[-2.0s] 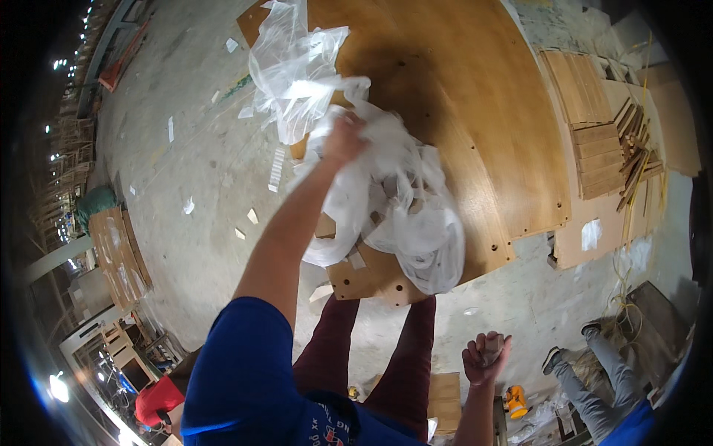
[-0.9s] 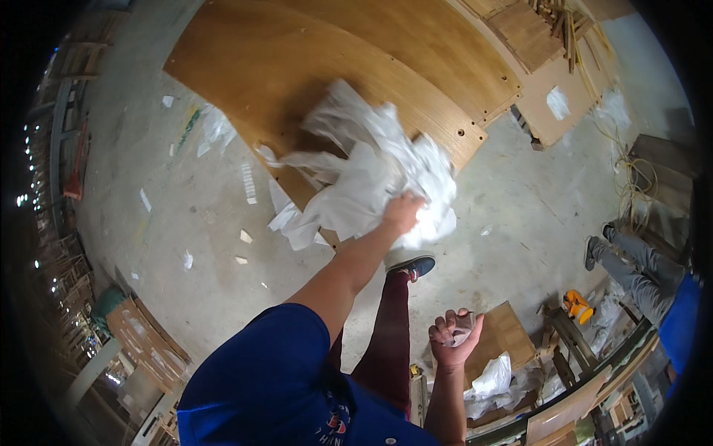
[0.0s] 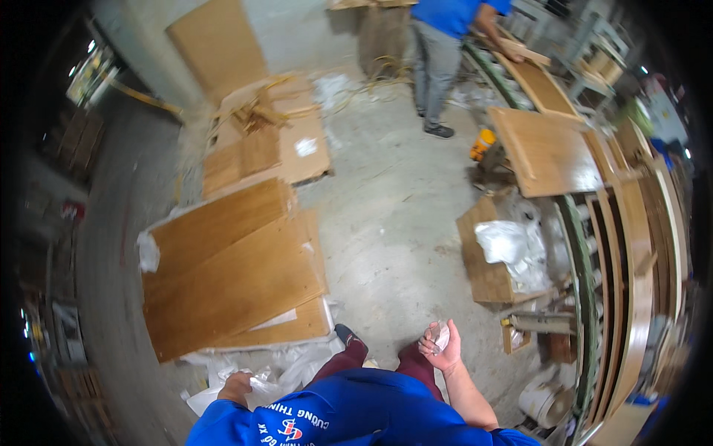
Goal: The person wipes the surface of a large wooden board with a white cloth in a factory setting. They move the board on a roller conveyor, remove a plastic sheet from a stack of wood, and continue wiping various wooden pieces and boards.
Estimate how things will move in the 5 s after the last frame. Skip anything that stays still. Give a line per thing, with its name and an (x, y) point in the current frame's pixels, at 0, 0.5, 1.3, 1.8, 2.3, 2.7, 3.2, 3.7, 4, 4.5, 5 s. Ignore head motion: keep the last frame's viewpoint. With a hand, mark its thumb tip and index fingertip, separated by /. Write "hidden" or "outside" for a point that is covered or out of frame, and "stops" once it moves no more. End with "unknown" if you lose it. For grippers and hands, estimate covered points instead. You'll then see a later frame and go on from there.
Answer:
bundle of white foam wrapping sheets: (228, 392) (467, 292) (525, 249) (536, 238) (512, 250) (537, 262) (522, 256) (534, 258) stops
small white glue pouch: (440, 336) (525, 397) (508, 380) (532, 366) (521, 366) (503, 375) (488, 380) (512, 375) (527, 382) (502, 429) (485, 445)
left hand: (254, 386)/(257, 372) (467, 301)/(480, 292) (495, 249)/(496, 243) (502, 242)/(503, 226) (500, 285)/(498, 279) (517, 298)/(512, 291) (506, 286)/(504, 285) (511, 281)/(508, 284) (501, 269)/(497, 270) (517, 318)/(514, 318) (519, 350)/(515, 349)
right hand: (452, 319)/(435, 324) (538, 390)/(531, 386) (514, 383)/(511, 372) (536, 370)/(536, 356) (523, 372)/(523, 358) (504, 382)/(508, 368) (490, 387)/(493, 374) (513, 381)/(519, 366) (530, 386)/(537, 371) (506, 430)/(512, 424) outside/(493, 444)

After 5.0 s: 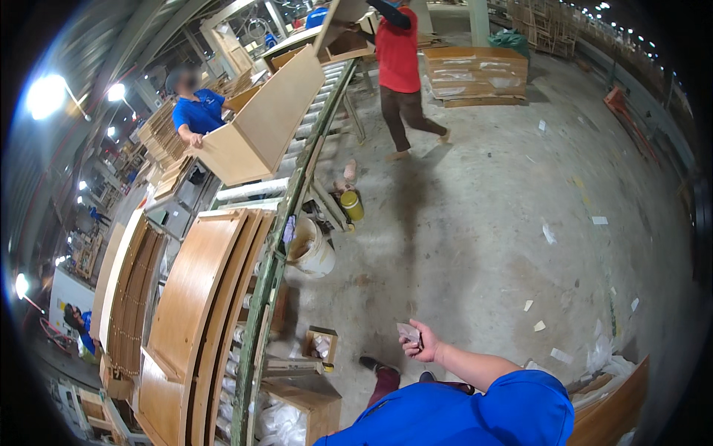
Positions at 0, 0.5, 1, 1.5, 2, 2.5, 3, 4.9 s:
small white glue pouch: (409, 333) (464, 249) (537, 248) (535, 140) (529, 107) (508, 67) (480, 49) (426, 51)
left hand: (341, 411)/(343, 408) (338, 322)/(340, 322) (419, 197)/(421, 199) (422, 185)/(420, 190) (461, 106)/(461, 109) (455, 98)/(455, 102) (439, 81)/(437, 85) (448, 66)/(448, 69)
right hand: (410, 319)/(399, 328) (472, 237)/(458, 240) (543, 246)/(537, 236) (542, 137)/(533, 132) (535, 105)/(528, 102) (510, 65)/(505, 64) (481, 47)/(477, 47) (423, 50)/(425, 51)

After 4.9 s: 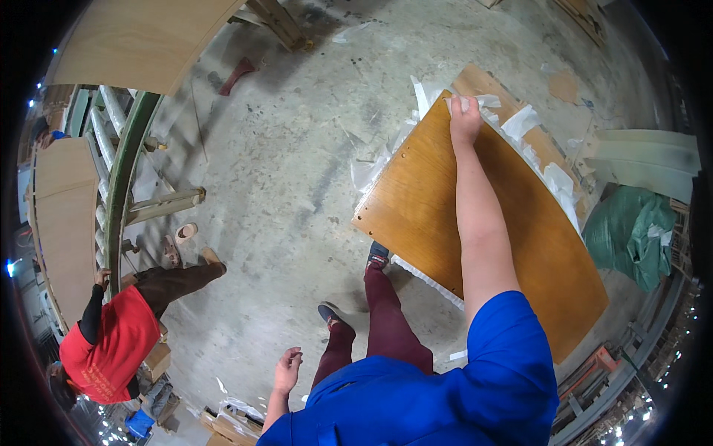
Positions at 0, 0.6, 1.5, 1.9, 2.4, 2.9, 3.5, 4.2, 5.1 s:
small white glue pouch: (460, 104) (449, 119) (421, 160) (403, 181) (378, 216) (376, 215) (379, 219) (396, 231) (453, 271)
left hand: (300, 355)/(300, 348) (302, 357)/(303, 351) (303, 357)/(304, 351) (302, 357)/(304, 352) (306, 355)/(307, 350) (315, 355)/(317, 349) (318, 363)/(319, 358) (320, 374)/(321, 369) (319, 374)/(319, 367)
right hand: (454, 94)/(463, 96) (445, 108)/(453, 111) (417, 150)/(424, 153) (399, 171)/(407, 171) (373, 209)/(380, 208) (369, 211)/(376, 209) (371, 214)/(378, 210) (389, 227)/(396, 224) (451, 265)/(454, 262)

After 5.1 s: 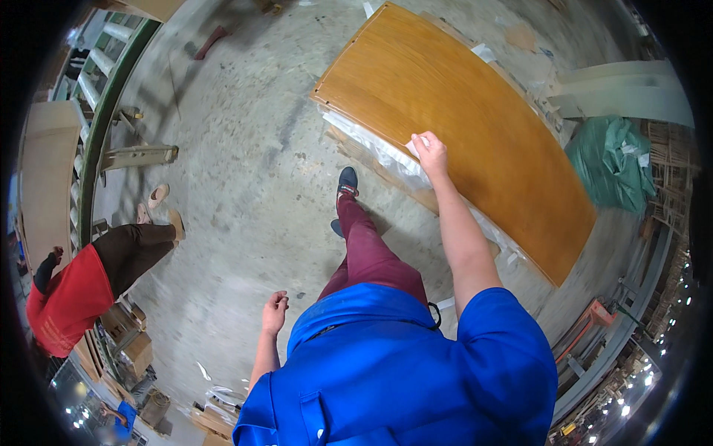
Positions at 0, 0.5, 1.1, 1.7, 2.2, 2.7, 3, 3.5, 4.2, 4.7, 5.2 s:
small white glue pouch: (417, 145) (432, 158) (437, 164) (435, 165) (475, 200) (492, 215) (501, 224) (529, 255) (536, 266) (553, 286) (553, 286)
left hand: (286, 297)/(286, 292) (287, 298)/(287, 293) (290, 296)/(290, 290) (302, 291)/(301, 285) (312, 279)/(311, 273) (328, 279)/(326, 272) (335, 277)/(333, 271) (374, 269)/(369, 262) (404, 263)/(398, 256) (435, 266)/(429, 259) (442, 267)/(436, 259)
right hand: (413, 134)/(416, 138) (430, 147)/(433, 152) (433, 157)/(436, 157) (433, 158)/(437, 159) (477, 193)/(478, 194) (494, 210)/(494, 211) (504, 218)/(504, 219) (533, 249)/(531, 251) (542, 262)/(538, 263) (559, 284)/(555, 285) (560, 284)/(556, 286)

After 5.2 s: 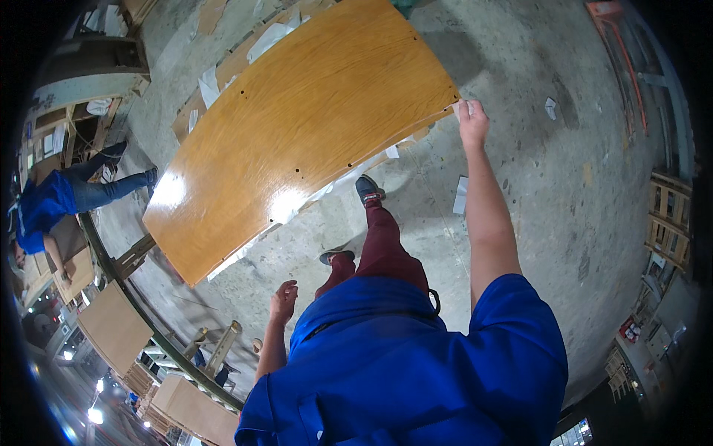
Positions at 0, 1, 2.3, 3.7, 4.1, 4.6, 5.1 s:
small white glue pouch: (460, 109) (447, 71) outside (253, 84) (261, 96) (294, 144) (309, 163)
left hand: (296, 287)/(296, 281) (296, 275)/(296, 270) (299, 273)/(299, 269) (332, 299)/(334, 295) (334, 300)/(334, 296) (328, 303)/(329, 299) (326, 305)/(326, 301)
right hand: (461, 98)/(466, 101) (446, 58)/(452, 63) outside (243, 80)/(253, 76) (250, 91)/(260, 87) (283, 138)/(294, 135) (300, 158)/(311, 156)

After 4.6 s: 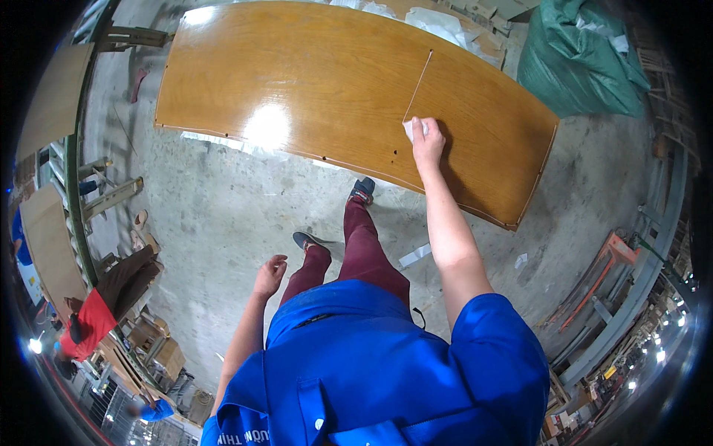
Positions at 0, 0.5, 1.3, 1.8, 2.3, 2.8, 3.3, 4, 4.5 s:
small white glue pouch: (413, 129) (407, 155) (408, 157) (193, 252) (149, 308) (157, 369) (156, 380) (148, 384) (148, 381)
left hand: (286, 264)/(286, 259) (282, 264)/(282, 258) (276, 276)/(276, 266) (242, 324)/(242, 315) (261, 364)/(262, 359) (251, 354)/(254, 349) (233, 379)/(236, 375) (204, 382)/(206, 379) (195, 390)/(197, 388)
right hand: (415, 118)/(419, 123) (408, 145)/(412, 152) (401, 147)/(406, 144) (188, 243)/(179, 245) (147, 306)/(151, 317) (152, 366)/(159, 370) (156, 379)/(157, 381) (145, 383)/(150, 387) (146, 380)/(149, 384)

